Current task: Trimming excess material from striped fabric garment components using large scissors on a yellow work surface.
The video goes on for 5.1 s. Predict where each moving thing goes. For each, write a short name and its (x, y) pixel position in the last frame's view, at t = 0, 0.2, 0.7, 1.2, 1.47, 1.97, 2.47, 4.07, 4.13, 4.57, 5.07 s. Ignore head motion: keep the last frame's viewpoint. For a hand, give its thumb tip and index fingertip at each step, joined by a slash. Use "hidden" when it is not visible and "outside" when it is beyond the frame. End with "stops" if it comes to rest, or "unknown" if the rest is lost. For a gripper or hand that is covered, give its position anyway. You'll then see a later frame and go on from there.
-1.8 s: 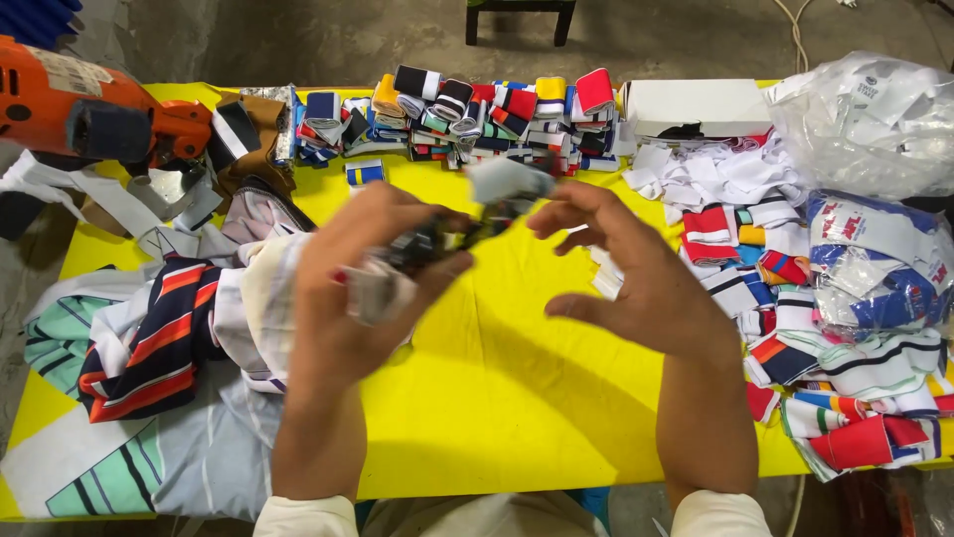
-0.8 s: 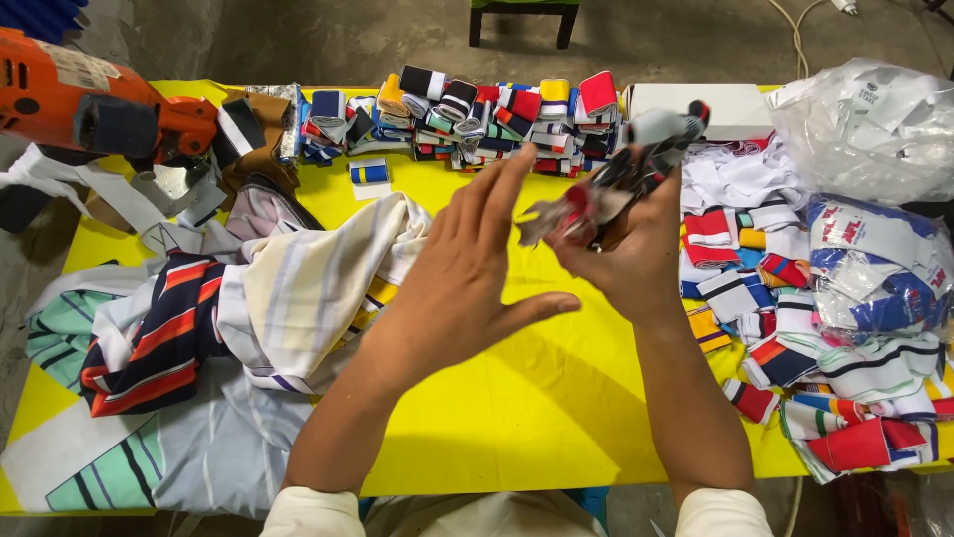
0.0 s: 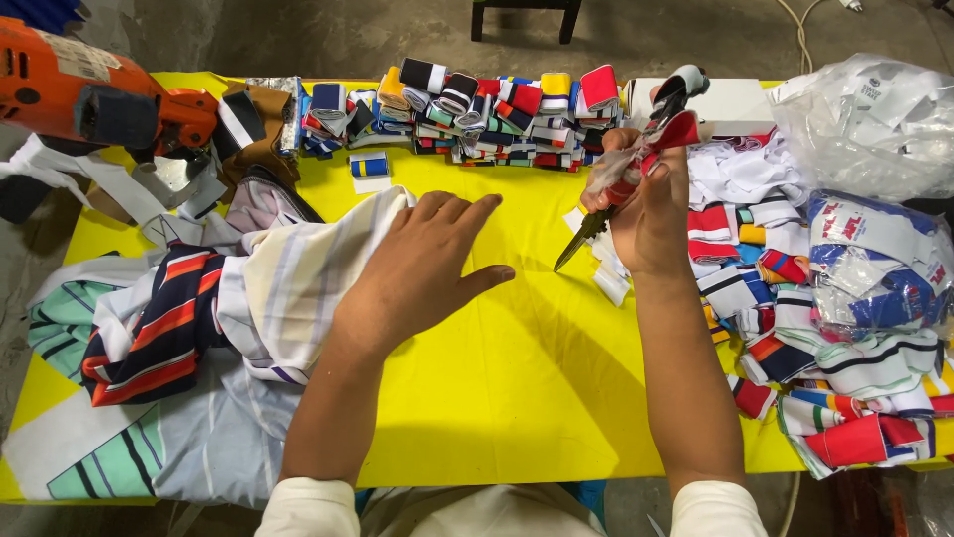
cream fabric with yellow stripes: (310, 280) (330, 285) (335, 259) (321, 287) (356, 301) stops
white fabric with purple stripes: hidden hidden hidden hidden hidden (190, 219) (147, 194) hidden hidden (337, 268) (334, 221)
navy fabric with orange stripes: (155, 325) (155, 325) (155, 325) (155, 325) (155, 325) (181, 327) (108, 282) (188, 377) stops
left hand: (505, 280)/(496, 204) (449, 285)/(419, 215) (331, 236)/(328, 226) (278, 277)/(290, 246) (213, 253)/(182, 222) (176, 223)/(161, 244) (32, 244)/(41, 223) unknown
right hand: (664, 170)/(642, 107) (673, 179)/(623, 120) (715, 157)/(615, 132) (705, 149)/(617, 152) (703, 148)/(618, 153) (703, 148)/(619, 151) (700, 143)/(617, 149) (720, 142)/(619, 132) (725, 138)/(619, 131) (701, 137)/(634, 86) (693, 141)/(633, 87)

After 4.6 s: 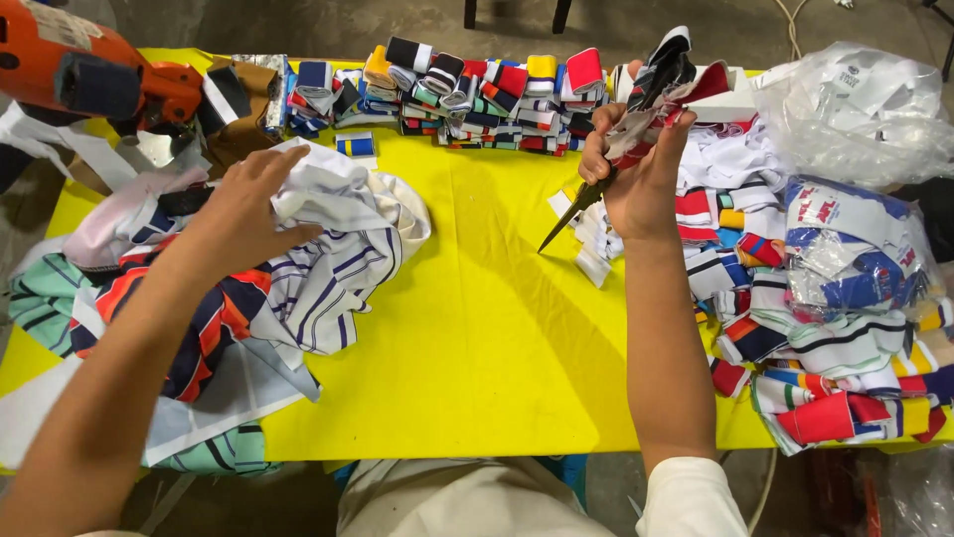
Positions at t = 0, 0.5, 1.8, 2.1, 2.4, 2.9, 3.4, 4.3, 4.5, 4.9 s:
large black scissors with cloth-wrapped handles: (616, 152) (614, 155) (665, 134) (664, 135) (671, 151) (663, 142) (619, 153) (525, 210) (520, 175) (588, 154)
cream fabric with yellow stripes: (400, 212) (400, 212) (172, 174) (92, 186) (129, 200) stops
white fabric with purple stripes: (331, 246) (327, 197) (564, 211) (562, 212) (566, 216) (543, 221) (256, 188) (188, 172) (188, 170) (205, 168)
left hand: (321, 232)/(309, 152) (312, 110)/(310, 77) (57, 137)/(68, 103) (111, 192)/(90, 146) (363, 211)/(350, 127) (506, 201)/(519, 157) (425, 163)/(431, 125) (301, 277)/(308, 248) (261, 254)/(270, 227) (242, 218)/(251, 197)
right hand: (685, 121)/(625, 71) (678, 124)/(623, 73) (710, 151)/(651, 91) (729, 155)/(646, 89) (732, 159)/(638, 87) (736, 176)/(604, 87) (683, 186)/(608, 88) (471, 207)/(503, 164) (481, 160)/(501, 153) (545, 138)/(578, 116)

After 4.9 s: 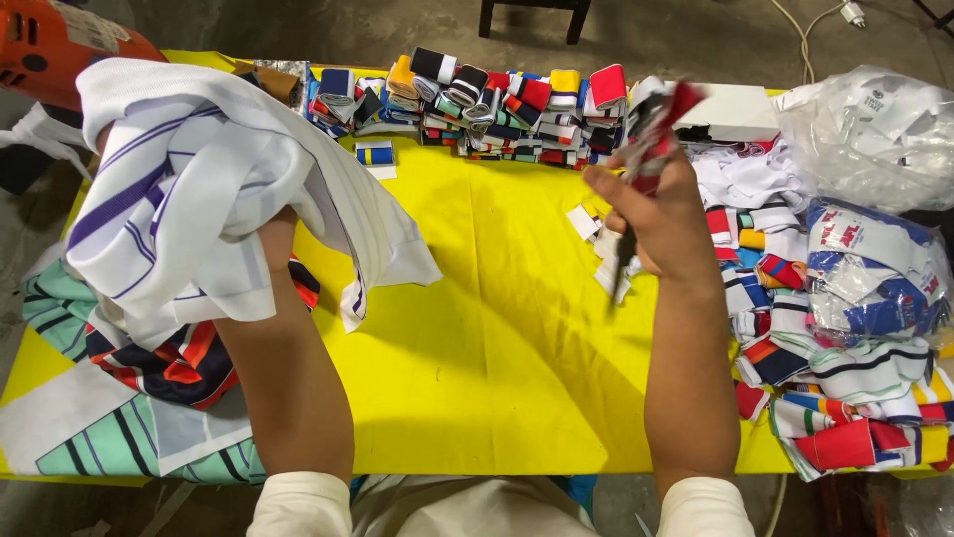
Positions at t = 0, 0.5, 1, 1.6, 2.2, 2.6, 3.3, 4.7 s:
large black scissors with cloth-wrapped handles: (635, 194) (581, 258) (600, 217) (593, 252) (614, 274) (640, 301) stops
white fabric with purple stripes: (224, 186) (330, 199) (249, 187) (377, 219) (554, 231) (527, 230) (518, 216) (504, 219)
left hand: (259, 240)/(269, 216) (236, 193)/(247, 175) (304, 127)/(313, 115) (400, 177)/(412, 179) (514, 324)/(500, 177) (482, 203)/(496, 185) (460, 185)/(462, 166) (334, 111)/(359, 127)
right hand: (584, 171)/(619, 148) (539, 297)/(556, 225) (558, 253)/(607, 182) (557, 274)/(588, 217) (563, 224)/(543, 214) (609, 160)/(579, 175) (637, 154)/(636, 153) (702, 130)/(683, 139)

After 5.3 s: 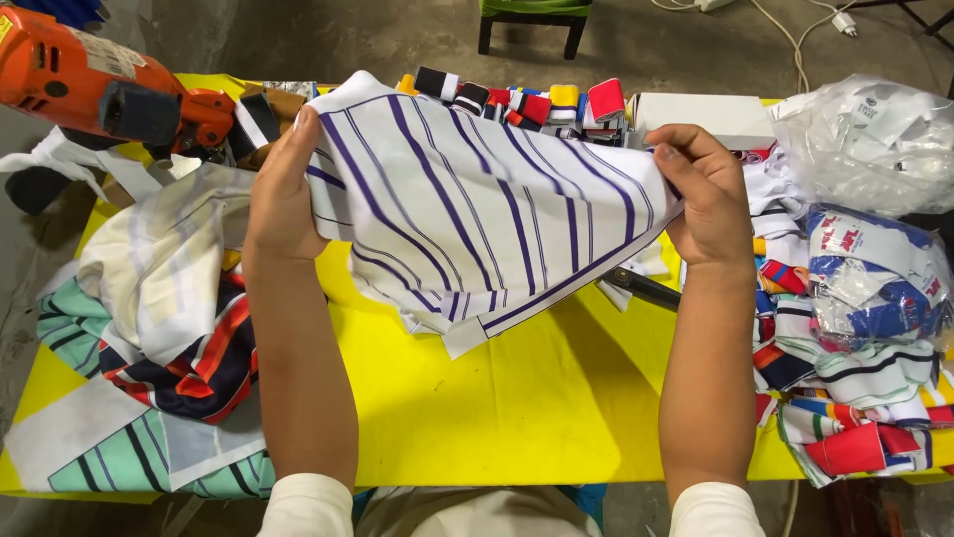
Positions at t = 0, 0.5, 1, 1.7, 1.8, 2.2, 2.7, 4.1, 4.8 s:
white fabric with purple stripes: (484, 209) (497, 219) (507, 215) (508, 239) (504, 265) (500, 275) (457, 226) (474, 287) (502, 280)
left hand: (292, 118)/(340, 107) (362, 131)/(364, 140) (367, 134)/(375, 133) (384, 175)/(376, 133) (446, 201)/(439, 128) (526, 227)/(528, 233) (344, 108)/(357, 165) (523, 296)/(527, 275) (456, 246)/(485, 270)
right hand: (659, 148)/(656, 138) (672, 151)/(666, 129) (708, 145)/(710, 119) (659, 165)/(652, 139) (595, 204)/(576, 184) (532, 265)/(526, 212) (580, 197)/(561, 196) (535, 286)/(525, 266) (613, 202)/(585, 179)

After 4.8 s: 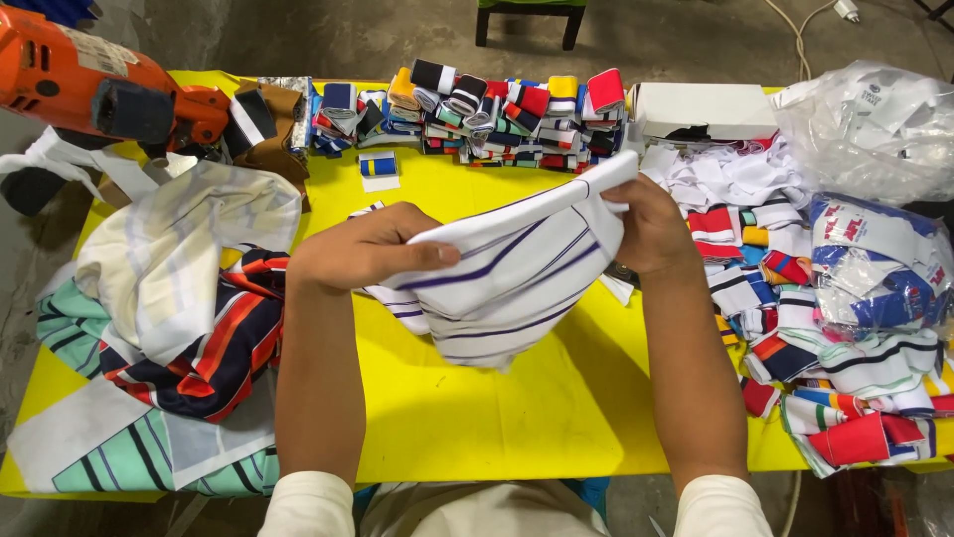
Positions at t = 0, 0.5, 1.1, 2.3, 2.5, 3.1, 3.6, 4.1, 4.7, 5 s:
white fabric with purple stripes: (499, 276) (477, 291) (452, 232) (443, 209) (459, 217) (519, 258) (526, 240) (527, 267) (525, 272) (526, 275)
left hand: (452, 242)/(482, 266) (480, 256)/(452, 239) (407, 138)/(419, 144) (251, 92)/(268, 131) (294, 102)/(296, 152) (259, 158)/(275, 166) (351, 116)/(370, 140) (417, 175)/(426, 141) (434, 232)/(410, 242) (453, 309)/(426, 309)
right hand: (611, 196)/(583, 172) (522, 293)/(492, 270) (510, 297)/(495, 255) (589, 193)/(566, 195) (607, 227)/(586, 162) (766, 209)/(752, 147) (680, 149)/(685, 138) (636, 186)/(647, 174) (619, 240)/(644, 243) (603, 352)/(644, 353)

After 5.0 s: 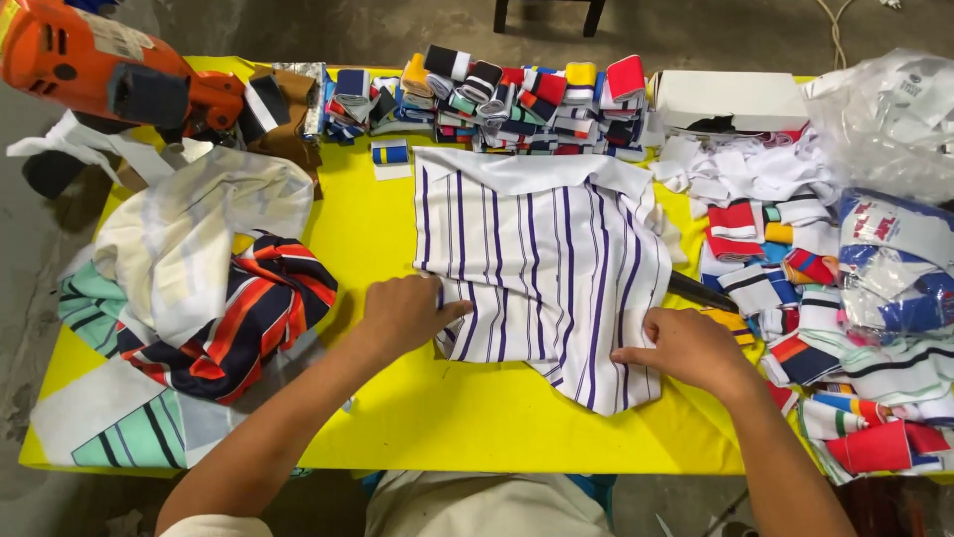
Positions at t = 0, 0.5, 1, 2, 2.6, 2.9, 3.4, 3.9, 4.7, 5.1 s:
large black scissors with cloth-wrapped handles: (689, 289) (689, 289) (689, 289) (689, 289) (689, 289) (608, 248) (654, 209) (584, 250) (570, 193) (541, 192)
white fabric with purple stripes: (537, 272) (534, 258) (533, 260) (537, 150) (522, 181) (518, 184) (510, 178) (490, 185) stops
left hand: (462, 304)/(435, 303) (444, 281)/(447, 266) (438, 292)/(444, 271) (446, 166)/(434, 168) (472, 195)/(445, 163) (452, 197)/(425, 180) (464, 169)/(425, 137) (587, 289)/(573, 293) (562, 239)/(557, 202) (567, 241)/(547, 208)
right hand: (612, 351)/(656, 354) (624, 328)/(628, 311) (647, 302)/(640, 293) (644, 141)/(666, 122) (638, 304)/(649, 257) (649, 293)/(656, 265) (742, 180)/(730, 192) (611, 128)/(620, 158) (526, 265)/(523, 225) (535, 266)/(528, 244)

